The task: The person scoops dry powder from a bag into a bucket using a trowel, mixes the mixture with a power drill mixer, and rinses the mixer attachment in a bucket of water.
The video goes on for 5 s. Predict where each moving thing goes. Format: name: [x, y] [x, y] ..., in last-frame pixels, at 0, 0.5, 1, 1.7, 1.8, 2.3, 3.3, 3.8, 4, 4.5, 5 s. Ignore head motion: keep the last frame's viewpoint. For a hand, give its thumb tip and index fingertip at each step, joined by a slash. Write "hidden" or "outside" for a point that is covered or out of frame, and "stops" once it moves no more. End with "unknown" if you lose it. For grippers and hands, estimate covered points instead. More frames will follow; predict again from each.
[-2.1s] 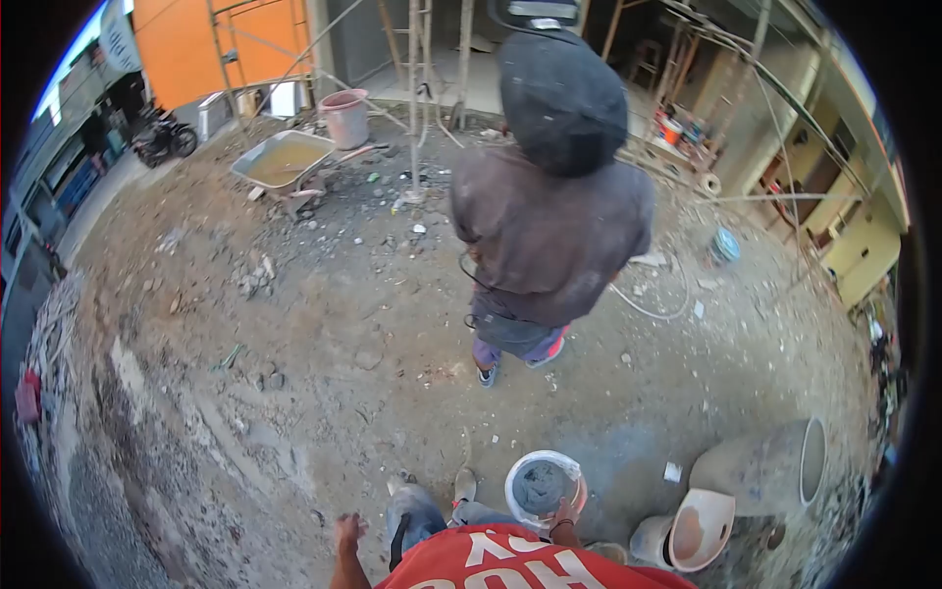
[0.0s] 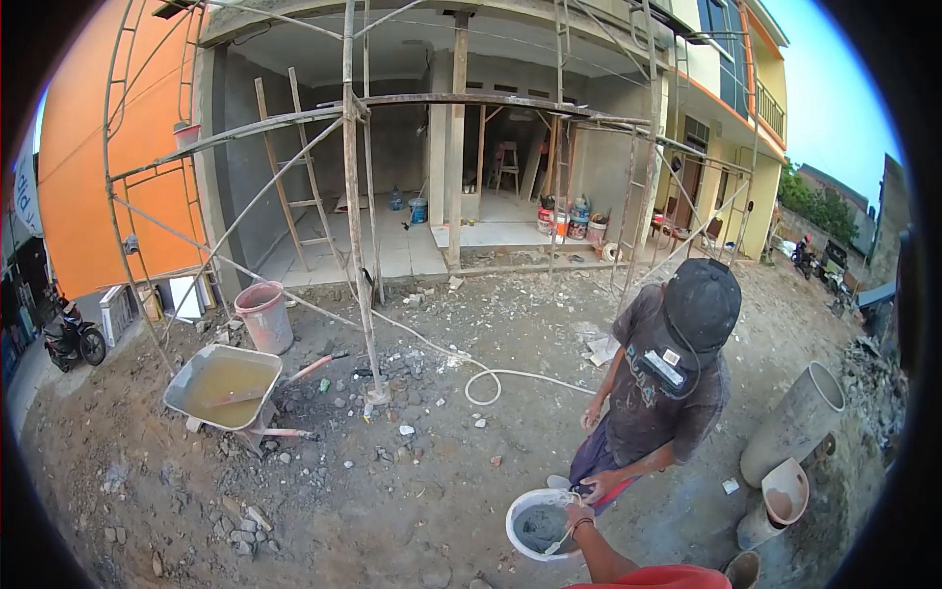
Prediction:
orange cement-stained bucket with yellow handle: hidden [555, 515] [582, 485] [582, 485] [582, 485] [582, 485] [582, 485] [582, 485] [582, 485] [582, 485] [714, 536]

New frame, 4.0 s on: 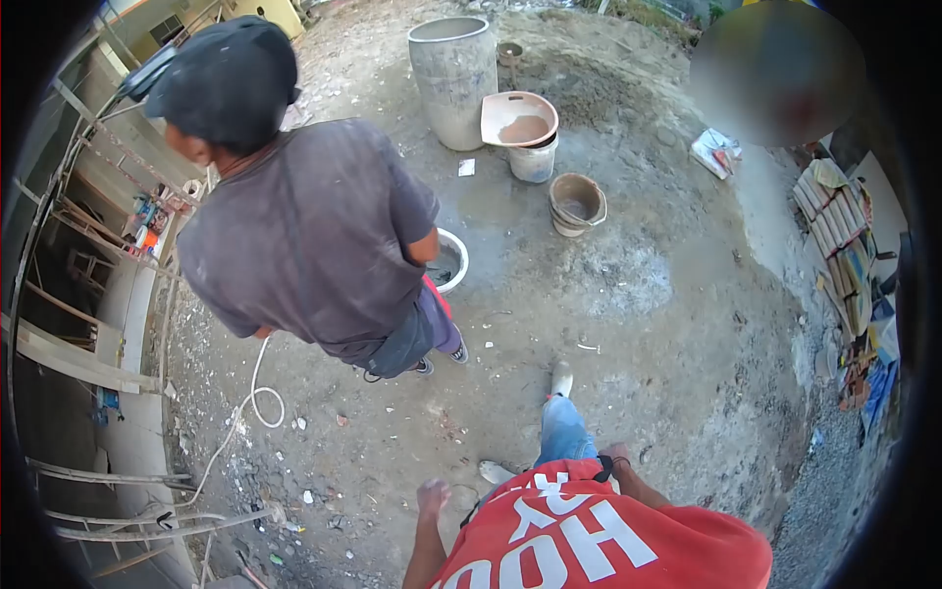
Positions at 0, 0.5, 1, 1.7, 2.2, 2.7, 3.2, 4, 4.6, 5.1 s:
orange cement-stained bucket with yellow handle: [445, 261] [445, 261] [494, 270] [536, 220] [586, 119] [506, 57] outside [447, 40] [441, 25] outside
left hand: [444, 479]/[445, 478] [518, 256]/[518, 259] [492, 220]/[496, 240] [538, 185]/[537, 188] [584, 73]/[583, 77] [510, 11]/[508, 12] outside [426, 17]/[427, 20] outside outside
right hand: [602, 459]/[603, 456] [670, 328]/[668, 331] [704, 369]/[709, 371] [688, 231]/[687, 233] [621, 112]/[620, 121] [545, 46]/[539, 53] outside [451, 23]/[453, 24] [455, 12]/[454, 11] outside

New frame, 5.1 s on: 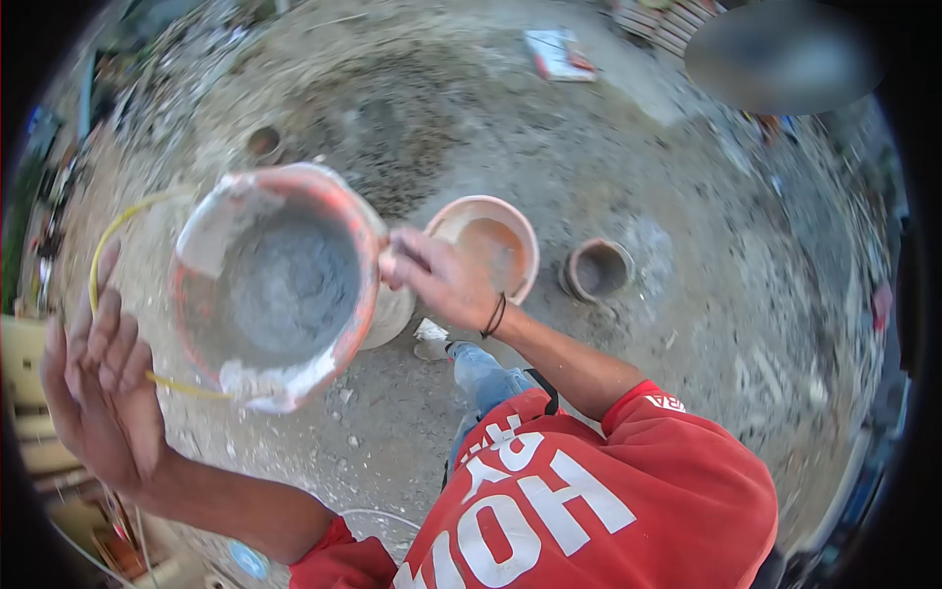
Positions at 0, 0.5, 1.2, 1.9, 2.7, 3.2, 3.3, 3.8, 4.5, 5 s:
orange cement-stained bucket with yellow handle: [277, 286] [515, 352] [594, 308] [639, 256] [596, 98] [582, 97] stops
red power drill with mixing paddle: [578, 62] [578, 62] [578, 62] [578, 62] [578, 62] [578, 62] [578, 62] [577, 61] [587, 55] [608, 62]
left hand: [60, 325]/[105, 255] [535, 291]/[548, 290] [630, 295]/[632, 297] [658, 202]/[653, 210] [610, 62]/[612, 64] [591, 60]/[589, 65] [589, 54]/[581, 55] [582, 49]/[572, 47] [588, 39]/[583, 42] [603, 45]/[599, 50]
right hand: [394, 259]/[393, 257] [640, 409]/[627, 428] [796, 329]/[795, 329] [749, 205]/[747, 212] [672, 43]/[673, 47] [615, 35]/[614, 35] [606, 39]/[604, 38] [589, 45]/[588, 45] [584, 40]/[578, 38] [586, 50]/[580, 50]

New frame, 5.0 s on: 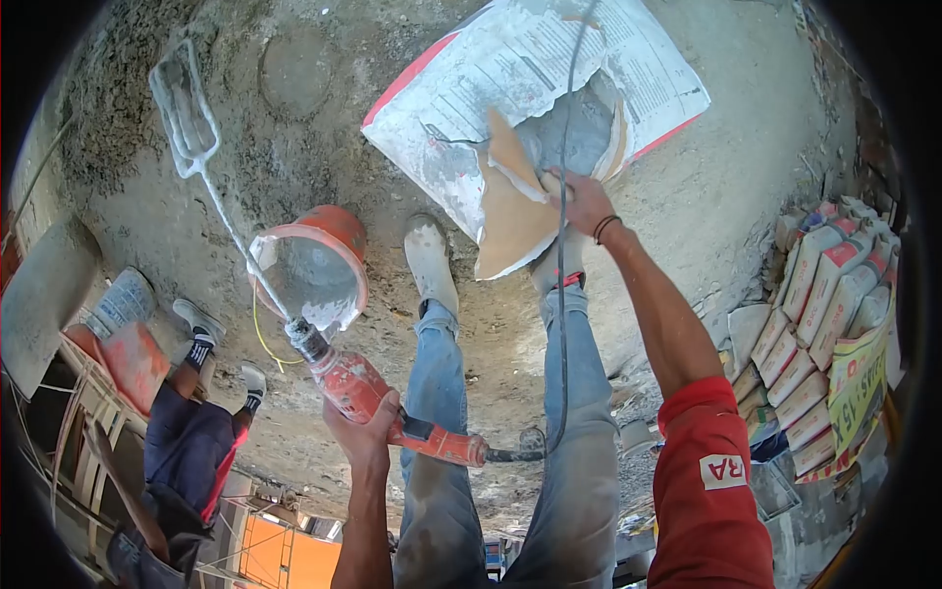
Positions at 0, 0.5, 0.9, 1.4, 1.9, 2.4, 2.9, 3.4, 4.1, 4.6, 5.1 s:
red power drill with mixing paddle: [355, 387] [387, 415] [404, 452] [305, 430] [296, 397] [315, 437] [353, 445] [395, 447] [394, 457] [322, 451] [334, 451]
metal trowel with wooden handle: [551, 169] [593, 178] [588, 181] [325, 298] [313, 315] [644, 171] [583, 150] [555, 174] [503, 240] [341, 301] [581, 187]
left hand: [391, 391]/[357, 375] [431, 434]/[385, 402] [415, 499]/[371, 453] [269, 523]/[232, 454] [266, 465]/[238, 416] [325, 499]/[308, 438] [385, 488]/[365, 436] [438, 480]/[408, 435] [407, 517]/[367, 463] [311, 497]/[283, 449] [334, 494]/[318, 446]
right hand: [549, 199]/[551, 170] [608, 216]/[607, 182] [645, 280]/[644, 238] [358, 355]/[359, 330] [327, 351]/[327, 345] [650, 253]/[665, 222] [571, 197]/[579, 166] [560, 201]/[557, 178] [538, 338]/[541, 298] [325, 304]/[325, 317] [577, 279]/[590, 246]

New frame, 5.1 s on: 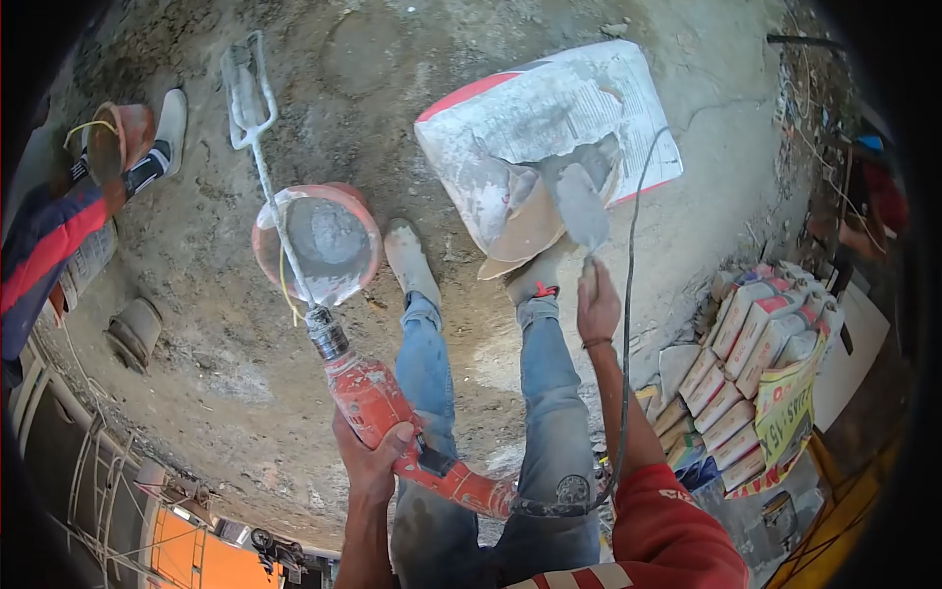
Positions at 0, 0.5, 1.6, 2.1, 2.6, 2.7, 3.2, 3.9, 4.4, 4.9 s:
red power drill with mixing paddle: [369, 401] [443, 371] [389, 421] [348, 427] [346, 440] [373, 436] [487, 414] [368, 516] [251, 393] [265, 379]
metal trowel with wooden handle: [583, 215] [534, 193] [588, 197] [351, 260] [513, 233] [560, 215] [544, 214] stops
left hand: [412, 424]/[377, 384] [483, 395]/[447, 366] [429, 436]/[391, 403] [387, 446]/[349, 409] [388, 457]/[346, 416] [418, 455]/[371, 416] [532, 426]/[467, 414] [258, 298]/[259, 287] [239, 373]/[263, 365] [254, 362]/[271, 351]
right hand: [580, 278]/[592, 256] [555, 225]/[560, 207] [602, 254]/[604, 237] [366, 297]/[358, 288] [526, 288]/[515, 282] [566, 265]/[561, 257] [627, 461]/[644, 398] [395, 585]/[381, 544] [266, 433]/[262, 406] [288, 416]/[287, 386]

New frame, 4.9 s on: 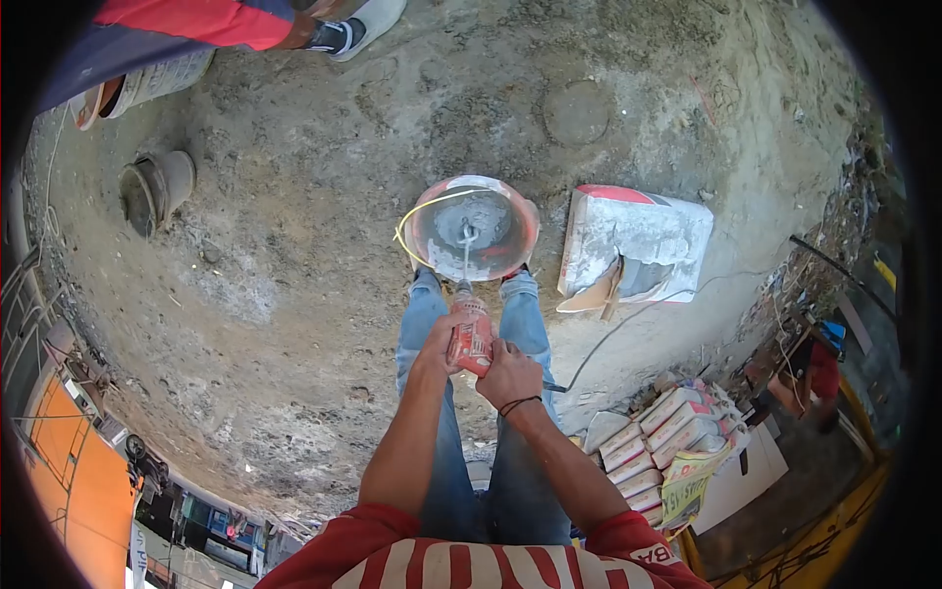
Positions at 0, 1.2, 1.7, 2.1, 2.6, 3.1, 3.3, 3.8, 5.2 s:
red power drill with mixing paddle: [469, 333] [492, 326] [491, 310] [484, 292] [460, 299] [464, 321] stops
left hand: [474, 316]/[483, 312] [496, 308]/[503, 305] [492, 284]/[498, 284] [470, 253]/[480, 255] [444, 262]/[466, 262] [446, 282]/[471, 281] [448, 284]/[474, 281] [451, 285]/[473, 285] [448, 285]/[466, 287]
right hand: [488, 369]/[498, 346] [508, 363]/[516, 343] [505, 343]/[516, 328] [500, 317]/[506, 288] [484, 322]/[459, 276] [489, 348]/[463, 300] [484, 348]/[467, 301] [493, 354]/[470, 304] [479, 355]/[467, 304]

